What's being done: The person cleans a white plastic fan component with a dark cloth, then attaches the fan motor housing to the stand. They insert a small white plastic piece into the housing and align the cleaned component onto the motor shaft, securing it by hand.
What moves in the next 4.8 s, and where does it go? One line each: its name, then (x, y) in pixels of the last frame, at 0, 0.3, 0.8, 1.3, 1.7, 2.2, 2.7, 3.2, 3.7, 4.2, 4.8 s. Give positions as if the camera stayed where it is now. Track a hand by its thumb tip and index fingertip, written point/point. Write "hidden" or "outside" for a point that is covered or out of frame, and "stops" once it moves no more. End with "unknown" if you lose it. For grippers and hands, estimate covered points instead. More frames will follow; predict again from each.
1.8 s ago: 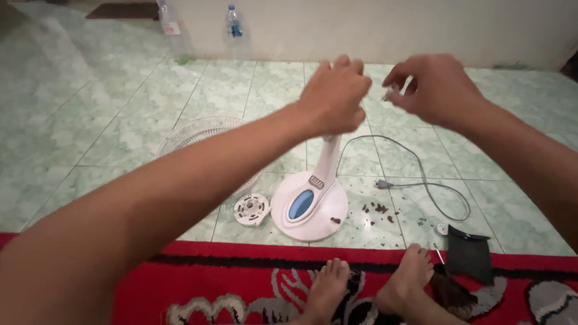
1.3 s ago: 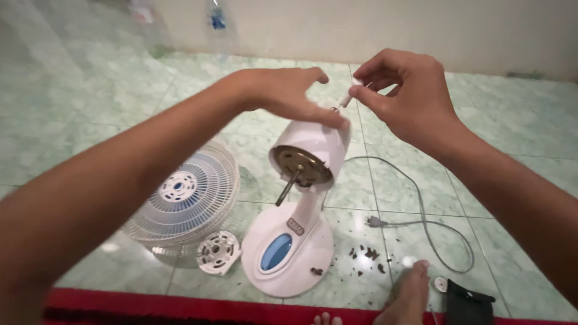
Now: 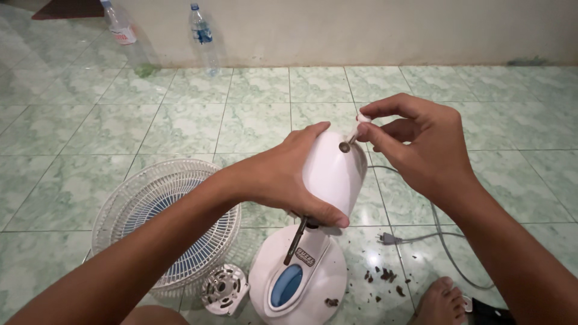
small white plastic knob: (357, 129) (358, 129) (358, 133) (353, 136) (349, 140) (348, 141) (348, 142) (345, 145) (349, 144) (347, 144) (344, 145)
left hand: (338, 220)/(318, 125) (342, 216)/(316, 129) (341, 221)/(318, 129) (341, 219)/(317, 132) (342, 219)/(317, 133) (341, 217)/(316, 134) (343, 216)/(316, 134) (342, 216)/(314, 133) (331, 224)/(316, 134) (329, 224)/(318, 132) (326, 224)/(315, 137)
right hand: (362, 130)/(366, 114) (367, 130)/(366, 113) (370, 132)/(363, 116) (365, 139)/(355, 121) (360, 145)/(349, 128) (356, 149)/(349, 133) (356, 146)/(351, 133) (355, 149)/(349, 136) (358, 146)/(352, 133) (353, 145)/(348, 138) (352, 148)/(349, 141)

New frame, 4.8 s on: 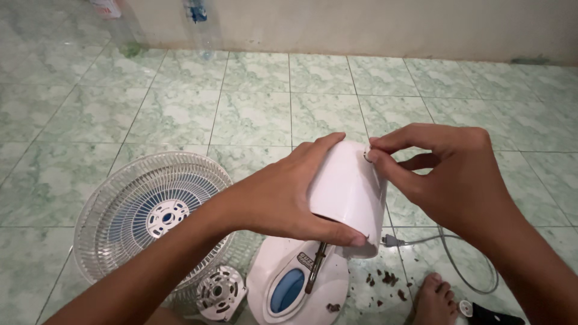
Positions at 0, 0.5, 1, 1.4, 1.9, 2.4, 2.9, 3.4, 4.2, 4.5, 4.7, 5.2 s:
left hand: (350, 245)/(332, 139) (346, 248)/(339, 141) (348, 246)/(341, 140) (349, 246)/(340, 142) (349, 245)/(343, 138) (324, 266)/(312, 139) (303, 280)/(281, 267) (306, 276)/(299, 280) (308, 276)/(299, 282) (308, 277)/(298, 283) (306, 270)/(291, 277) (289, 229)/(285, 227)
right hand: (378, 157)/(374, 148) (386, 165)/(377, 149) (399, 168)/(380, 149) (391, 170)/(380, 152) (385, 164)/(380, 150) (381, 164)/(377, 153) (383, 173)/(373, 152) (378, 169)/(379, 150) (378, 168)/(371, 157) (379, 168)/(376, 159) (383, 169)/(380, 158) (378, 163)/(376, 156)

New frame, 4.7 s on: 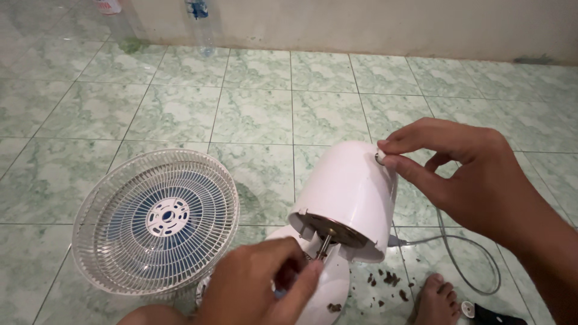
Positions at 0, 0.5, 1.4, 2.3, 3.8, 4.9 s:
small white plastic knob: (380, 156) (381, 151) (386, 144) (384, 147) (381, 159) (390, 178)
white fan motor housing: (348, 193) (348, 189) (349, 183) (351, 187) (347, 190) (359, 189)
left hand: (312, 268)/(296, 275) (294, 227)/(289, 225) (295, 212)/(310, 184) (300, 216)/(329, 152) (293, 245)/(272, 191) (306, 218)/(317, 206)
right hand: (392, 167)/(388, 155) (386, 160)/(384, 153) (393, 152)/(394, 140) (389, 163)/(387, 144) (390, 162)/(384, 147) (372, 259)/(432, 129)

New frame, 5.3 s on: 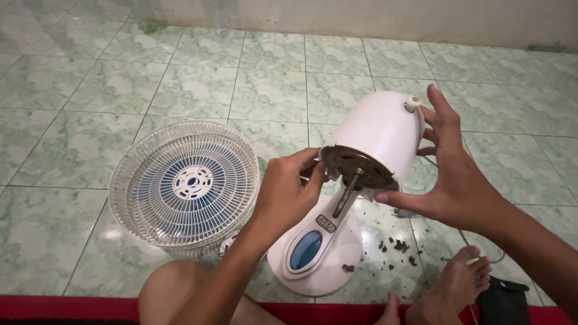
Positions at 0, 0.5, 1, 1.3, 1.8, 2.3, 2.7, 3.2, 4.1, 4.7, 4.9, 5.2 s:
round white slotted motor cover plate: (228, 245) (228, 245) (228, 245) (228, 245) (253, 243) (285, 227) (283, 198) (296, 192) (385, 181) (388, 174) (395, 163) (399, 151)
white fan motor housing: (376, 137) (375, 137) (400, 101) stops
left hand: (324, 164)/(333, 155) (327, 175)/(329, 159) (303, 183)/(309, 170) (268, 202)/(276, 193) (266, 266)/(248, 226) (293, 255)/(283, 200) (300, 231)/(273, 160) (275, 169)/(281, 162) (335, 143)/(340, 133) (344, 157)/(346, 139) (348, 148)/(351, 129) (350, 139)/(350, 122)
right hand: (379, 203)/(435, 88) (381, 211)/(435, 98) (380, 266)/(384, 235) (338, 273)/(351, 259) (303, 287)/(294, 228) (321, 269)/(313, 232) (322, 208)/(320, 199) (322, 212)/(325, 200) (399, 196)/(394, 197) (405, 189)/(399, 189) (411, 176)/(407, 175) (416, 163)/(414, 165)

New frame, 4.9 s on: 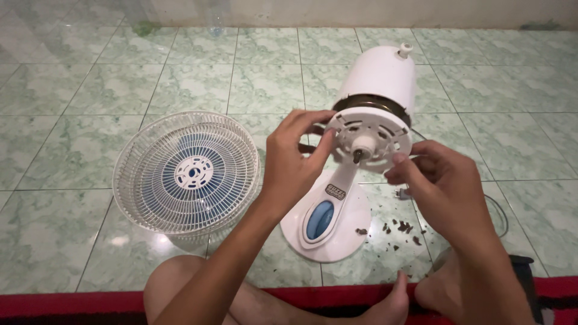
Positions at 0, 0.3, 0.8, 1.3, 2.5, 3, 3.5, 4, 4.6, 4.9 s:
round white slotted motor cover plate: (368, 139) (370, 127) (370, 124) (370, 125) (369, 127) (370, 121) stops
left hand: (332, 133)/(334, 114) (334, 124)/(332, 107) (336, 121)/(332, 102) (337, 119)/(335, 103) (340, 129)/(330, 119) (336, 127)/(330, 112) (339, 120)/(331, 104) (340, 118)/(335, 99) (341, 112)/(334, 85) (347, 124)/(333, 103)
right hand: (397, 158)/(395, 158) (401, 144)/(401, 147) (401, 141)/(402, 144) (399, 141)/(404, 144) (395, 154)/(408, 145) (404, 144)/(419, 131) (405, 142)/(414, 136) (403, 142)/(414, 135) (409, 137)/(414, 125) (407, 141)/(421, 128)

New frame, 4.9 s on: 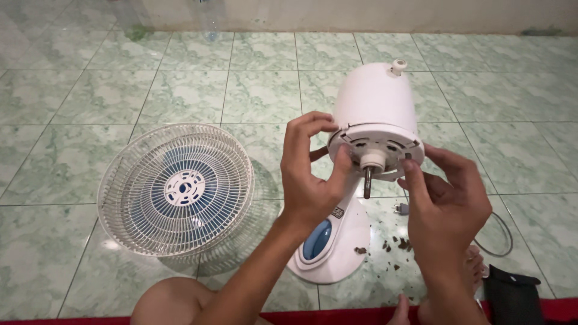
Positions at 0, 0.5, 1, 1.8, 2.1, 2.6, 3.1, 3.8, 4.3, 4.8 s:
round white slotted motor cover plate: (376, 152) (380, 154) (377, 153) (377, 151) (376, 149) (380, 149) (381, 145) (385, 145) (384, 146) (381, 148)
white fan motor housing: (376, 97) (371, 101) (371, 104) (376, 101) (379, 96) (385, 99) stops
left hand: (347, 148)/(331, 125) (345, 151)/(330, 139) (347, 145)/(344, 126) (359, 141)/(338, 97) (369, 135)/(341, 80) (371, 135)/(350, 73) (331, 95)/(358, 69) (353, 102)/(360, 72) (344, 98)/(360, 73) (337, 97)/(360, 74)
right hand: (411, 165)/(425, 152) (413, 163)/(428, 153) (415, 157)/(423, 153) (423, 153)/(427, 149) (423, 154)/(423, 148) (426, 155)/(430, 131) (424, 152)/(422, 131) (426, 148)/(418, 134) (425, 152)/(420, 137) (424, 152)/(423, 140)

